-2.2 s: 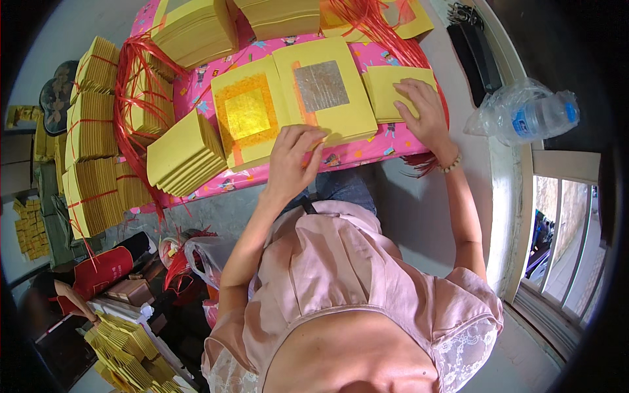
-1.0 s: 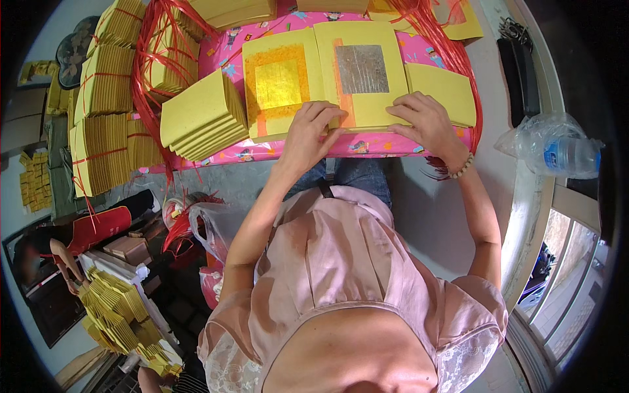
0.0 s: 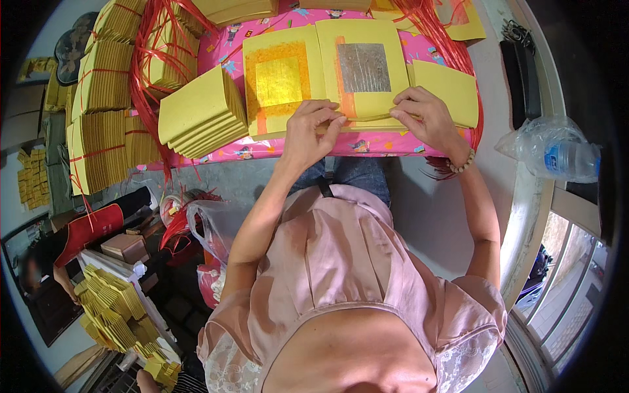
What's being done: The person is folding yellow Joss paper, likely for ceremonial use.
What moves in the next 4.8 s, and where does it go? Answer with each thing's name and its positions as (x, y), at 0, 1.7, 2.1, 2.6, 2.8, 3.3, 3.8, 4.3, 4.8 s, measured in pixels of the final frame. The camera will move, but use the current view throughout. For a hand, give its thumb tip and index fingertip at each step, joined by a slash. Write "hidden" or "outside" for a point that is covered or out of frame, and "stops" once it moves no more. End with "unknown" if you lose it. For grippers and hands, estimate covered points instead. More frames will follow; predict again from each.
yellow joss paper with silver foil: (363, 71) (362, 42) (362, 42) (357, 39) (359, 40) (359, 39) (358, 38) (357, 33) (372, 36)
left hand: (341, 122)/(339, 116) (377, 88)/(372, 49) (377, 89)/(371, 53) (377, 90)/(370, 54) (376, 92)/(370, 56) (369, 94)/(362, 55) (359, 77)/(354, 46) (327, 44)/(302, 32) (337, 63)/(318, 43)
right hand: (397, 115)/(399, 112) (360, 23)/(363, 23) (361, 25)/(362, 23) (384, 59)/(393, 55) (382, 63)/(391, 60) (380, 65)/(393, 60) (376, 67)/(385, 55) (376, 61)/(383, 55) (417, 56)/(434, 37)

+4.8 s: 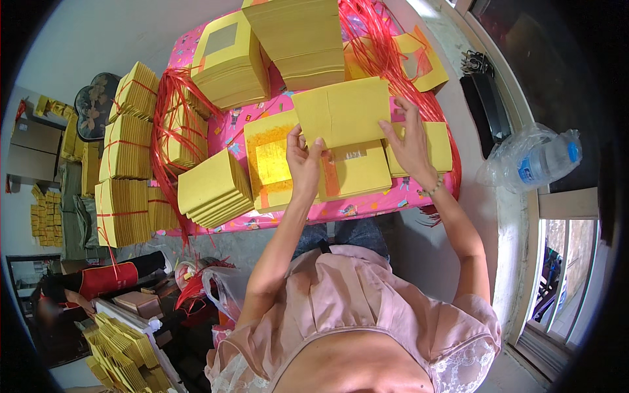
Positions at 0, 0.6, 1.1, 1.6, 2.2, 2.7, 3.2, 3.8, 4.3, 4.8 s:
yellow joss paper with silver foil: (343, 113) (415, 141) stops
yellow joss paper with silver foil: (355, 165) (355, 165) (355, 165) (355, 165) (355, 165) (355, 165) (336, 147) (336, 147) (336, 144) (328, 129)
left hand: (320, 139)/(304, 123) (396, 150)/(379, 128) (398, 157)/(386, 128) (399, 162)/(398, 157) (357, 185)/(359, 168) (339, 197)/(337, 180) (333, 195)/(330, 187) (333, 189)/(331, 186) (333, 185)/(331, 182) (327, 168)/(320, 154)
right hand: (384, 120)/(396, 99) (441, 147)/(445, 138) (439, 153)/(444, 145) (438, 154)/(444, 146) (419, 159)/(421, 145) (386, 188)/(382, 173) (384, 179)/(386, 174) (386, 176)/(386, 172) (385, 179)/(385, 171) (369, 153)/(369, 145)

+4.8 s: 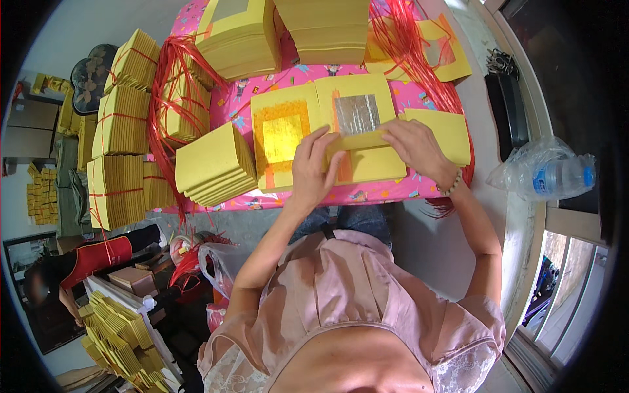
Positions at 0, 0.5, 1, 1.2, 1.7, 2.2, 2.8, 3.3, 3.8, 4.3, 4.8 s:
yellow joss paper with silver foil: (356, 113) (357, 96) (358, 96) (358, 98) (355, 98) (349, 95) (353, 97) (353, 96) (353, 94) (351, 87) (419, 108)
left hand: (340, 152)/(335, 136) (371, 144)/(371, 107) (373, 140)/(368, 106) unknown
right hand: (386, 139)/(386, 131) (366, 80)/(368, 74) (354, 80)/(352, 77) (354, 80)/(352, 76) (353, 82)/(351, 77) (369, 104)/(377, 100) (374, 121)/(380, 114) (372, 118)/(379, 111) (374, 119)/(374, 109) (378, 118)/(383, 109) (452, 122)/(455, 108)

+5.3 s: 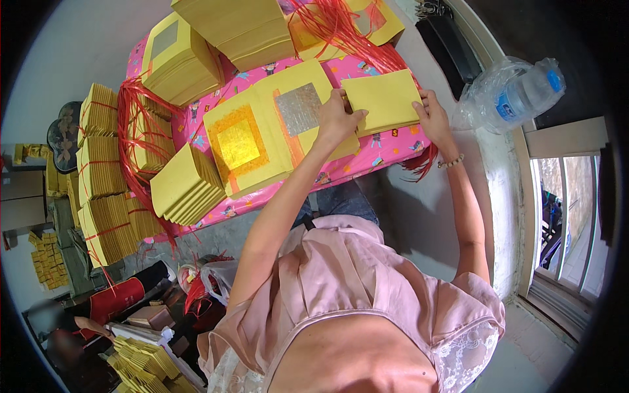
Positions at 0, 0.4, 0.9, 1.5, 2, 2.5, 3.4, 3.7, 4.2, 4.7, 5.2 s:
yellow joss paper with silver foil: (303, 113) (303, 113) (303, 113) (303, 113) (303, 113) (288, 119) (284, 119) (285, 120) (281, 117) (263, 98) (282, 80)
left hand: (365, 112)/(345, 95) (364, 115)/(345, 91) (363, 118)/(345, 94) (314, 153)/(307, 138) (303, 170)/(298, 151) (303, 170)/(296, 154) (296, 161)/(294, 157) (296, 160)/(294, 157) (293, 153)/(289, 151) (287, 142)/(270, 123) (320, 119)/(303, 86)
right hand: (414, 103)/(418, 95) (411, 105)/(416, 98) (383, 109)/(385, 93) (384, 98)/(386, 86) (347, 150)/(336, 132) (349, 150)/(343, 137) (347, 140)/(349, 135) (347, 140)/(348, 136) (344, 143)/(341, 131) (317, 100)/(316, 92) (300, 65)/(301, 61)

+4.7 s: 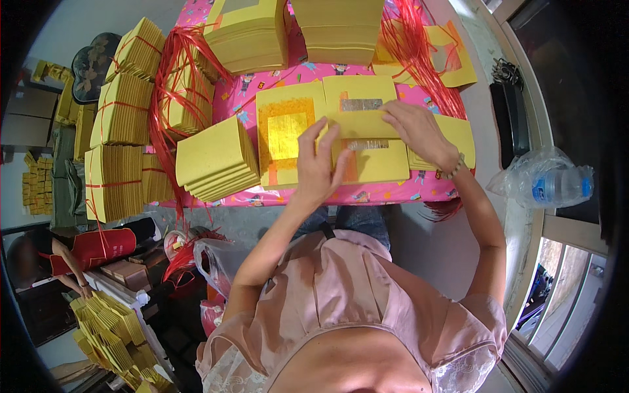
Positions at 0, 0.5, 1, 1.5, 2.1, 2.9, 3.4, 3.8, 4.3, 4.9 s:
yellow joss paper with silver foil: (361, 108) (365, 95) stops
left hand: (344, 152)/(336, 127) (377, 138)/(373, 100) (378, 136)/(372, 99) (378, 139)/(370, 103) (378, 142)/(374, 106) (380, 146)/(379, 110) (376, 148)/(377, 113) (374, 150)/(370, 111) (364, 152)/(359, 112) (326, 106)/(314, 94)
right hand: (385, 121)/(385, 113) (372, 77)/(373, 72) (362, 79)/(361, 76) (360, 79)/(358, 74) (363, 82)/(358, 72) (373, 81)/(368, 75) (386, 144)/(382, 117) (377, 153)/(381, 121) (379, 150)/(373, 119) (370, 124)/(371, 104)

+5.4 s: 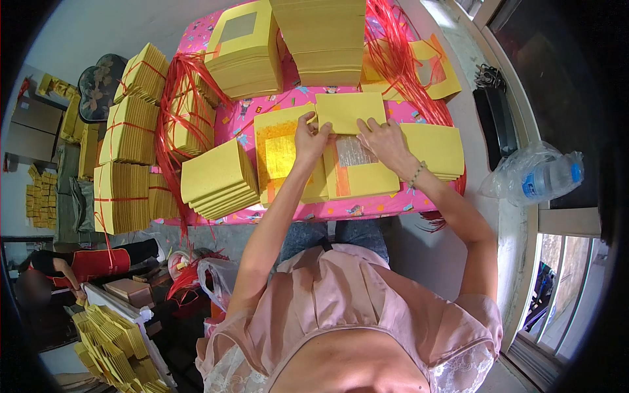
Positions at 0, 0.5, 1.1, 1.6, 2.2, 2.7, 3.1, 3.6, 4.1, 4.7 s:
yellow joss paper with silver foil: (351, 112) (367, 121) (435, 146) (428, 153) stops
left hand: (328, 122)/(316, 114) (334, 147)/(331, 134) (408, 149)/(399, 144) (407, 162)/(393, 150) (405, 166)/(413, 163) (360, 175)/(367, 166) (351, 202)/(348, 177) (347, 199)/(345, 181) stops
right hand: (360, 137)/(361, 121) (402, 131)/(416, 112) (453, 155)/(458, 148) (448, 158)/(454, 152) (435, 156)/(441, 142) (432, 155)/(437, 144) (401, 155)/(398, 142) (353, 109)/(352, 96) (351, 107)/(349, 96) (367, 163)/(361, 144)

